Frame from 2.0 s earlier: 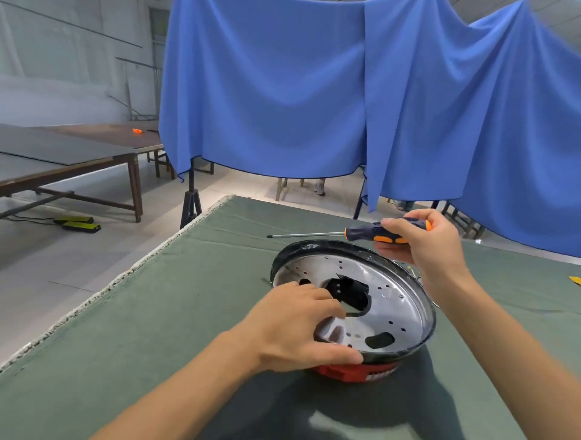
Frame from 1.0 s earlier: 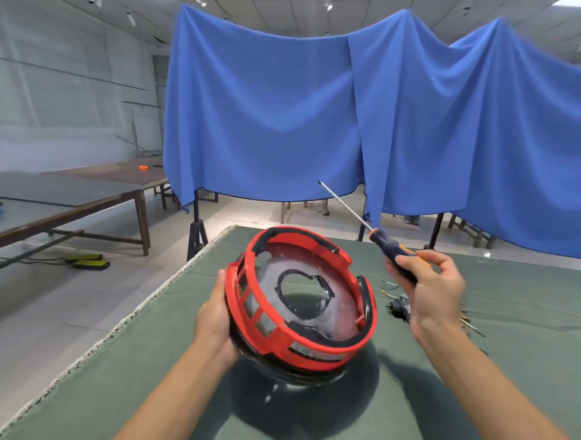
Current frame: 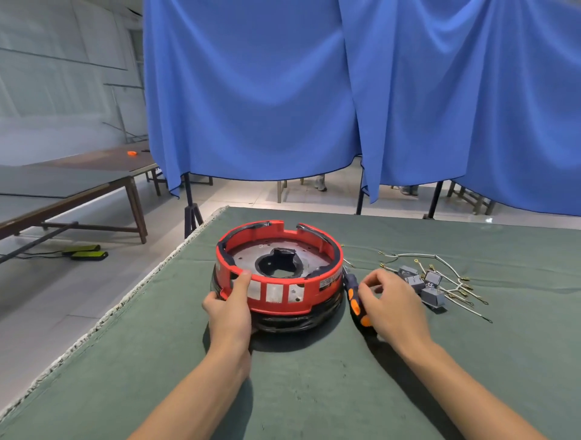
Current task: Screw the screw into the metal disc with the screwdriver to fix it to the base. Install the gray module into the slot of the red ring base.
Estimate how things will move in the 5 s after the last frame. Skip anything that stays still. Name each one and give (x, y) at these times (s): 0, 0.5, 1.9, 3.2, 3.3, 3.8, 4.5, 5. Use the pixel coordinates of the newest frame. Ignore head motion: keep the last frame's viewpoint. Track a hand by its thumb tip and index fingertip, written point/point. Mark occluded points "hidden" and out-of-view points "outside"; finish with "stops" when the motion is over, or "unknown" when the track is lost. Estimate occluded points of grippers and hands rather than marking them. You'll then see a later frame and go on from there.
red ring base with metal disc: (280, 276) (302, 279) (291, 276) (284, 274) (285, 277) stops
navy and orange screwdriver: (352, 290) (376, 287) stops
gray switch module: hidden hidden (308, 287) (302, 303) (297, 306) (290, 303) (297, 300) (295, 303)
left hand: (247, 269)/(231, 283) (269, 293)/(263, 304) (317, 294)/(310, 270) (284, 302)/(281, 282) (281, 300)/(285, 279) (276, 311)/(286, 278) (292, 300)/(291, 280) (291, 293)/(286, 284)
right hand: (360, 282)/(363, 289) (427, 302)/(413, 283) (312, 276)/(304, 276) (300, 306)/(302, 290) (294, 316)/(297, 299) (286, 311)/(294, 302) (296, 299)/(304, 300) (299, 293)/(301, 283)

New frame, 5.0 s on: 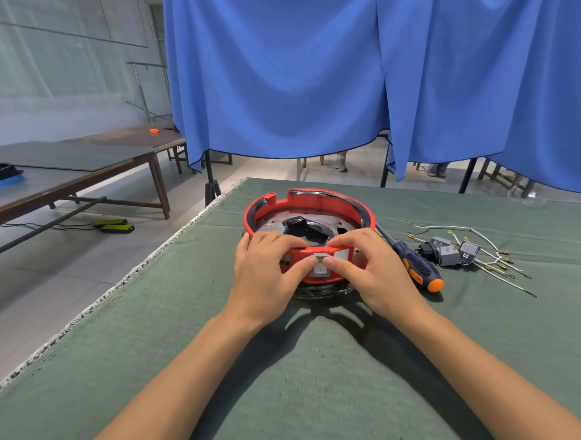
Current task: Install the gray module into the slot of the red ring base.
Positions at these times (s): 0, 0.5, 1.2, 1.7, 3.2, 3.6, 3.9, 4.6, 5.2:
red ring base with metal disc: (310, 239) (309, 240) (308, 238) (308, 237) (326, 242) (327, 243) (328, 245) (330, 243) (334, 244)
gray switch module: (320, 265) (317, 264) (317, 264) hidden hidden hidden (344, 269) stops
gray switch module: hidden hidden hidden hidden (421, 249) (400, 260) (408, 255) (369, 273) (378, 271)
left hand: (316, 253)/(310, 245) (313, 261)/(310, 244) (310, 260)/(314, 240) (353, 244)/(334, 248) (340, 256)/(344, 257) (340, 250)/(346, 256) (321, 242)/(336, 247) (329, 231)/(322, 261) (365, 260)/(353, 254)
right hand: (324, 255)/(326, 244) (323, 256)/(324, 243) (329, 266)/(323, 243) (455, 246)/(451, 226) (399, 255)/(392, 239) (369, 268)/(382, 245) (386, 262)/(382, 236) (343, 286)/(363, 268) (349, 275)/(374, 267)

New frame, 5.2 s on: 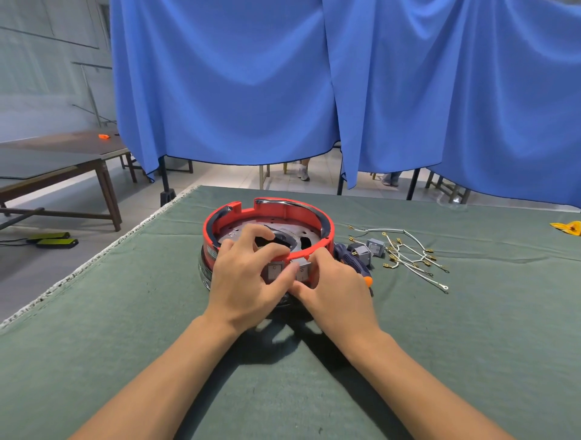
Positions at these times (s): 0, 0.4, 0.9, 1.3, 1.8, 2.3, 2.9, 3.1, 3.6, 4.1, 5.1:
gray switch module: (300, 269) (296, 267) (294, 270) (298, 269) (296, 268) (286, 262) stops
gray switch module: hidden hidden hidden hidden hidden hidden (361, 251) (362, 253) (348, 231) (309, 257) (323, 254)
left hand: (295, 260)/(288, 255) (299, 261)/(291, 250) (299, 257)/(294, 249) (296, 256)/(292, 246) (290, 272)/(289, 248) (299, 259)/(292, 251) (283, 260)/(289, 256) (282, 264)/(289, 258) (287, 255)/(286, 253) (298, 270)/(299, 244) (295, 272)/(296, 243)
right hand: (283, 275)/(308, 267) (306, 260)/(311, 239) (307, 253)/(304, 244) (307, 252)/(302, 240) (301, 270)/(300, 239) (327, 263)/(317, 239) (368, 261)/(363, 238) (361, 258)/(363, 248) (350, 234)/(347, 225) (299, 264)/(306, 251) (320, 253)/(331, 247)

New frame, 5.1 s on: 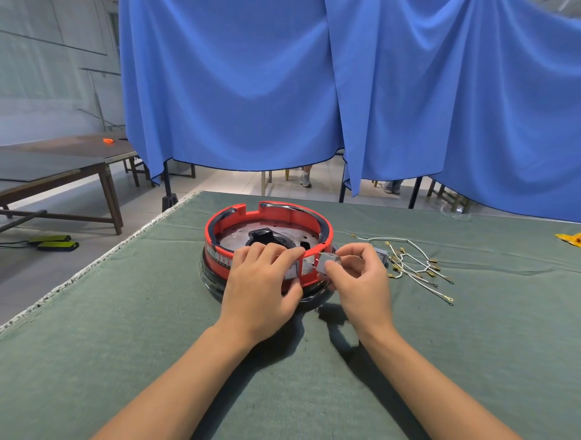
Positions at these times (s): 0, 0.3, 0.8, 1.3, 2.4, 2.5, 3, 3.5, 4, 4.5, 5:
gray switch module: (327, 263) (336, 257) (327, 270) (305, 256) (310, 270) (309, 270) (302, 274) (299, 279) (297, 281) (296, 281) (287, 283)
left hand: (297, 281)/(298, 252) (299, 274)/(296, 255) (317, 276)/(321, 256) (298, 256)/(294, 252) (295, 279)/(293, 263) (297, 277)/(293, 265) (304, 268)/(291, 265) (300, 269)/(289, 267) (298, 270)/(285, 267) (292, 290)/(288, 266) (306, 267)/(296, 266)
right hand: (324, 262)/(335, 257) (342, 251)/(335, 230) (334, 246)/(314, 259) (310, 274)/(301, 250) (301, 273)/(320, 272) (300, 275)/(317, 272) (312, 265)/(319, 253) (306, 271)/(305, 256) (302, 270)/(307, 259) (307, 279)/(308, 260) (358, 252)/(352, 241)

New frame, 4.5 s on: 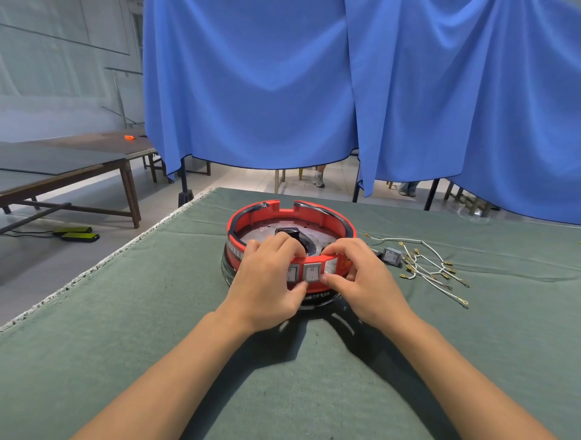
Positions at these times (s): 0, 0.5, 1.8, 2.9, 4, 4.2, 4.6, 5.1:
gray switch module: (311, 272) (296, 276) stops
gray switch module: (392, 257) (392, 257) (402, 248) (337, 253) (322, 278) (320, 273) (318, 274) (316, 278)
left hand: (305, 285)/(301, 261) (319, 263)/(309, 261) (319, 264)/(311, 259) (314, 268)/(310, 260) (304, 292)/(310, 261) (317, 284)/(312, 259) (319, 281)/(313, 260) (321, 280)/(312, 260)
right hand: (320, 275)/(322, 256) (372, 251)/(366, 239) (411, 247)/(408, 245) (341, 253)/(333, 241) (328, 281)/(315, 279) (327, 277)/(319, 264) (324, 278)/(314, 269) (321, 285)/(315, 275)

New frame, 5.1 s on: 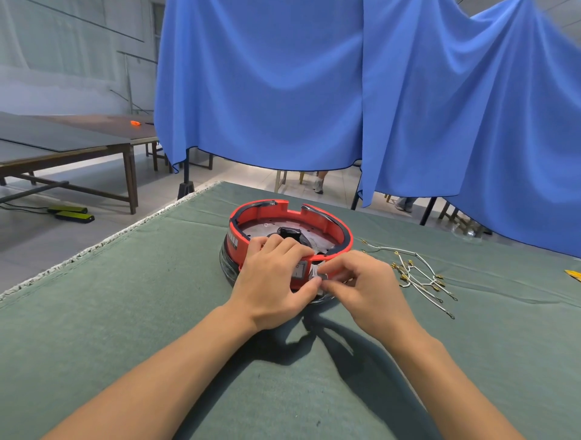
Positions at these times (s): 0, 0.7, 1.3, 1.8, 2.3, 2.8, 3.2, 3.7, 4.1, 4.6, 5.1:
red ring base with metal disc: (290, 248) (289, 247) (289, 248) (289, 248) (290, 248) (293, 248) (293, 248) (295, 249) (293, 267) (276, 267) (286, 257)
gray switch module: (318, 273) (321, 269) (320, 268) (319, 268) (315, 268) (315, 269) (315, 271) (314, 270) (266, 286) stops
left hand: (321, 276)/(313, 258) (323, 276)/(314, 257) (322, 273)/(309, 258) (321, 270)/(310, 255) (316, 263)/(308, 256) (315, 280)/(308, 256) (310, 281)/(306, 259) (315, 261)/(316, 254) (270, 234)/(255, 266) (332, 258)/(302, 278) (339, 277)/(330, 277)
right hand: (320, 282)/(315, 272) (326, 274)/(327, 268) (326, 270)/(322, 263) (324, 271)/(324, 263) (318, 263)/(313, 254) (314, 281)/(313, 255) (314, 278)/(311, 254) (318, 268)/(319, 252) (354, 261)/(344, 249) (354, 261)/(345, 253) (397, 259)/(387, 249)

